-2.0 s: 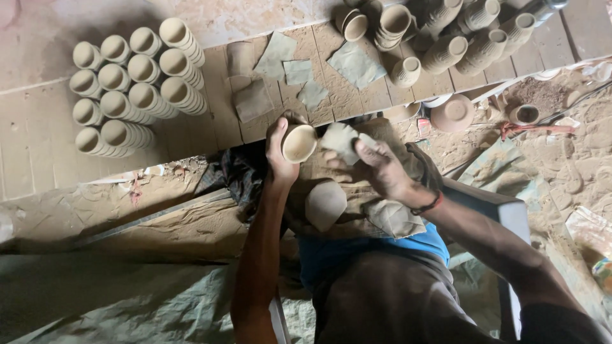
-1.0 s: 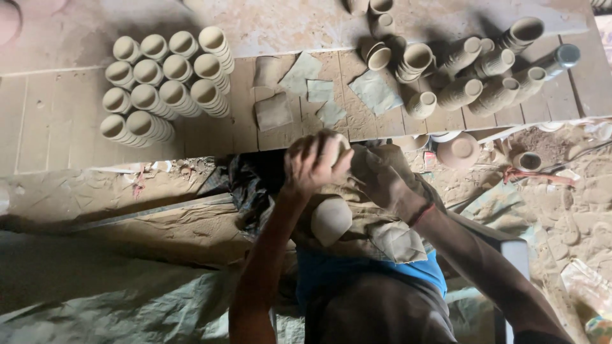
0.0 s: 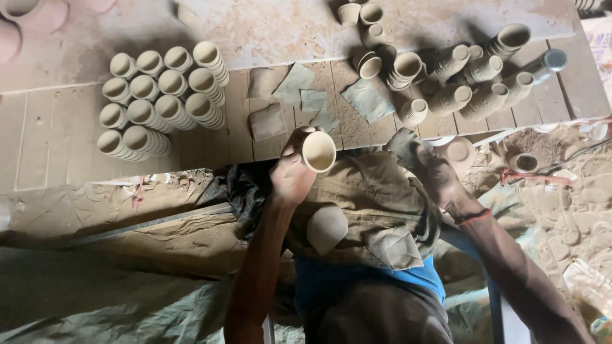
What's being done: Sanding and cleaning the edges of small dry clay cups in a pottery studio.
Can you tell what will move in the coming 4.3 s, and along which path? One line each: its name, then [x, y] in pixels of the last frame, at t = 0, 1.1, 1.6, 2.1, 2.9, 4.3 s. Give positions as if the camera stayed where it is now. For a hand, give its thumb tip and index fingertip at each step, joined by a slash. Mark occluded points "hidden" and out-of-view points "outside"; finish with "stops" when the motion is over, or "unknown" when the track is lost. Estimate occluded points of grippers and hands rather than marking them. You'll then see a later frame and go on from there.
small clay cup: [318, 152] [322, 166] [327, 166] [331, 168] [322, 167] [317, 165]
grey-green sandpaper piece: [404, 147] [342, 168] [342, 168] [343, 157] hidden [324, 166]
left hand: [295, 157]/[311, 131] [308, 144]/[331, 146] [314, 144]/[335, 149] [320, 147]/[336, 150] [309, 145]/[325, 144] [309, 149]/[321, 147]
right hand: [422, 150]/[408, 145] [347, 177]/[330, 164] [332, 173]/[335, 161] [331, 157]/[339, 141] [333, 159]/[329, 136] [314, 175]/[313, 155]

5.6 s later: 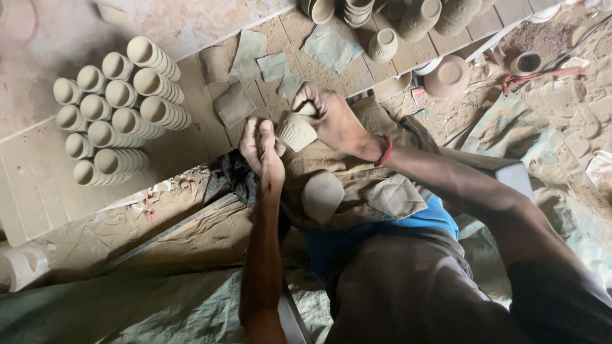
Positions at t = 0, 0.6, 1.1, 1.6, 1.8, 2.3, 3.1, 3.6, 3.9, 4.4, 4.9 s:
small clay cup: [296, 133] [285, 141] [291, 147] [288, 149] [283, 149] [290, 150] [285, 138] [341, 142] [284, 138] [288, 124] [291, 123]
grey-green sandpaper piece: [307, 109] [325, 109] [309, 127] [304, 144] [302, 145] [306, 141] [308, 130] [316, 114] [336, 118] [337, 121] [324, 86]
left hand: [262, 125]/[273, 127] [258, 127]/[278, 121] [275, 134]/[287, 127] [272, 137]/[283, 126] [265, 137]/[277, 127] [272, 136]/[283, 125] [271, 125]/[280, 120] [325, 137]/[325, 133] [261, 118]/[279, 115] [260, 129]/[273, 109] [261, 129]/[278, 105]
right hand: [289, 124]/[299, 110] [315, 110]/[318, 104] [301, 137]/[303, 123] [294, 146]/[293, 134] [290, 147]/[293, 134] [294, 142]/[297, 132] [303, 134]/[300, 127] [323, 109]/[316, 122] [343, 100]/[337, 103] [341, 111]/[341, 106] [323, 84]/[325, 80]

